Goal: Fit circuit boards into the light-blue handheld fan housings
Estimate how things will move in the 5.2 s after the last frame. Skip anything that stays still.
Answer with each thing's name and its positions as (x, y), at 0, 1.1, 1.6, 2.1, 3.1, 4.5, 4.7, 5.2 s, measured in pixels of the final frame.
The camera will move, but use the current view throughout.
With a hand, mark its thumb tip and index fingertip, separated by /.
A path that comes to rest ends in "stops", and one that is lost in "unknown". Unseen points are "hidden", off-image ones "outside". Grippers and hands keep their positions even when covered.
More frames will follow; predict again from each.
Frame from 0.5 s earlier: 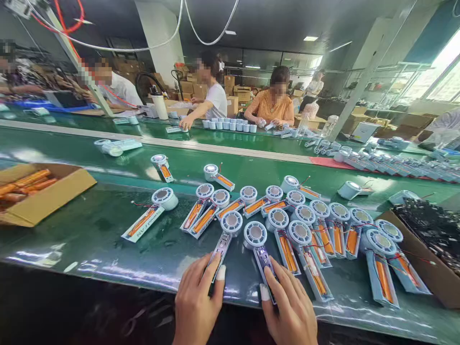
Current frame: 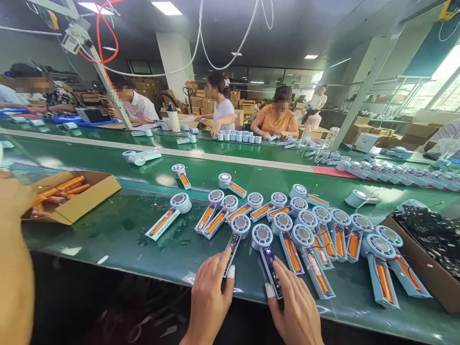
light-blue fan housing with circuit board: (235, 241) hidden hidden (236, 240) (243, 245) (303, 182) stops
light-blue fan housing with circuit board: (267, 253) hidden hidden (262, 246) (261, 244) (316, 182) stops
light-blue fan housing with orange battery: (182, 176) (182, 176) (182, 176) (182, 176) (182, 176) (202, 174) (204, 170) (257, 236)
light-blue fan housing with orange battery: (232, 185) (232, 185) (232, 185) (232, 185) (232, 185) (222, 176) (220, 173) (271, 236)

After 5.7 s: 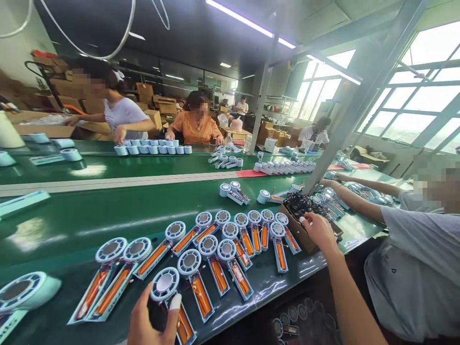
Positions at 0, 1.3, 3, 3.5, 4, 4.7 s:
light-blue fan housing with orange battery: (173, 305) outside outside outside outside outside
narrow black circuit board: (303, 218) outside outside outside stops
left hand: (176, 297)/(153, 282) (142, 335)/(146, 337) outside outside unknown
right hand: (299, 217)/(297, 216) (173, 324)/(160, 325) (163, 334)/outside (162, 343)/outside outside outside

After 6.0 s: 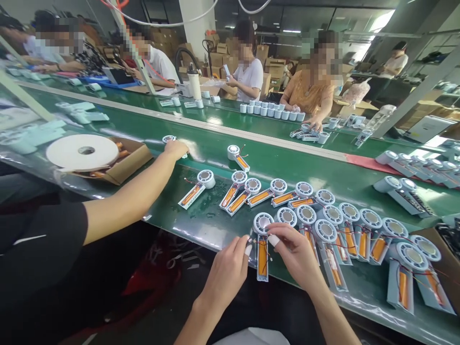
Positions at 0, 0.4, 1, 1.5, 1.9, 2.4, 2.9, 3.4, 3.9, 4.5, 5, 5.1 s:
narrow black circuit board: (248, 242) (249, 239) (250, 238) (248, 239) (251, 237) (248, 240) (242, 241) (244, 239) (243, 250) (245, 247) (248, 251) (251, 252)
left hand: (242, 248)/(251, 239) (245, 246)/(254, 246) (247, 247)/(254, 255) (244, 247)/(250, 233) (246, 249)/(253, 238) (247, 245)/(254, 238) (245, 244)/(251, 238) (237, 249)/(251, 231) (230, 262)/(257, 246) (240, 253)/(245, 241) (241, 257)/(253, 246) (241, 257)/(252, 246)
right hand: (271, 237)/(265, 238) (260, 244)/(252, 245) (258, 250)/(250, 249) (264, 241)/(256, 240) (264, 240)/(257, 243) (260, 237)/(255, 240) (257, 237)/(252, 238) (273, 258)/(262, 249) (259, 237)/(255, 235) (256, 243)/(254, 244) (261, 244)/(254, 246) (261, 244)/(253, 246)

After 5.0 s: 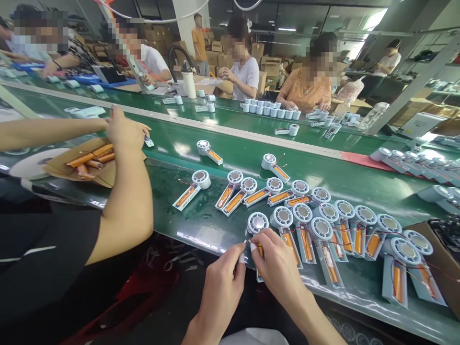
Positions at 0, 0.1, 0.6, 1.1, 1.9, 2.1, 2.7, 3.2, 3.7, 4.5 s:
light-blue fan housing with orange battery: (259, 244) (259, 244) (260, 245) (259, 245) (249, 241) (251, 243) (251, 245) (253, 244) (256, 244) (247, 240)
narrow black circuit board: (244, 252) (248, 253) (245, 247) (272, 264) (280, 246) (282, 265) (262, 273) (265, 268) (267, 268) (258, 257)
left hand: (238, 259)/(249, 247) (237, 259)/(248, 247) (237, 251)/(250, 245) (255, 269)/(265, 256) (253, 243)/(255, 236) (255, 245)/(254, 235) (249, 240)/(253, 245) (258, 251)/(258, 233) (255, 247)/(258, 233) (246, 240)/(252, 239)
right hand: (257, 245)/(251, 247) (257, 244)/(249, 247) (253, 243)/(245, 245) (264, 238)/(259, 235) (268, 240)/(269, 233) (270, 239)/(272, 235) (250, 280)/(262, 291) (260, 246)/(264, 279) (262, 247)/(264, 279) (259, 260)/(256, 237)

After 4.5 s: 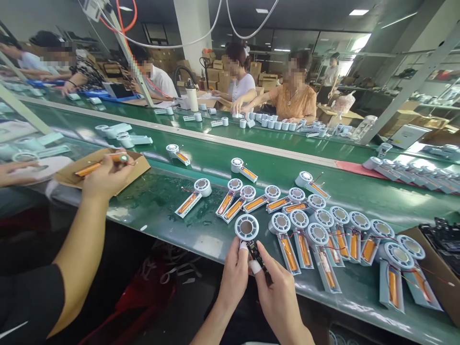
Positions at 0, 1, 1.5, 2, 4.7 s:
light-blue fan housing with orange battery: (247, 244) (251, 242) (258, 235) (259, 228) (250, 229)
narrow black circuit board: (257, 261) (254, 259) (257, 251) (253, 238) (241, 238)
narrow black circuit board: hidden hidden hidden outside (265, 249)
left hand: (245, 245)/(252, 243) (247, 241)/(253, 236) (257, 240)/(254, 238) (254, 229)/(249, 227) (268, 249)/(271, 261)
right hand: (258, 263)/(255, 242) (255, 280)/(256, 238) (258, 268)/(259, 237) outside (281, 253)/(273, 254)

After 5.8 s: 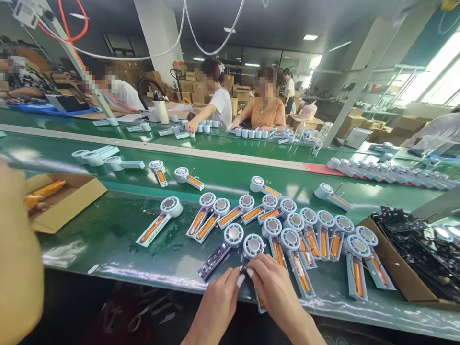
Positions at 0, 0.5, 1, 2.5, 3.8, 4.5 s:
light-blue fan housing with orange battery: (257, 264) (252, 255) (248, 261) (250, 267) stops
narrow black circuit board: (242, 270) (239, 267) (235, 264) (232, 270) (232, 270) (234, 266)
right hand: (255, 267)/(247, 272) (249, 267)/(242, 272) (259, 262)/(256, 248) (245, 260)/(236, 260) (245, 264)/(238, 267) (244, 261)/(238, 265)

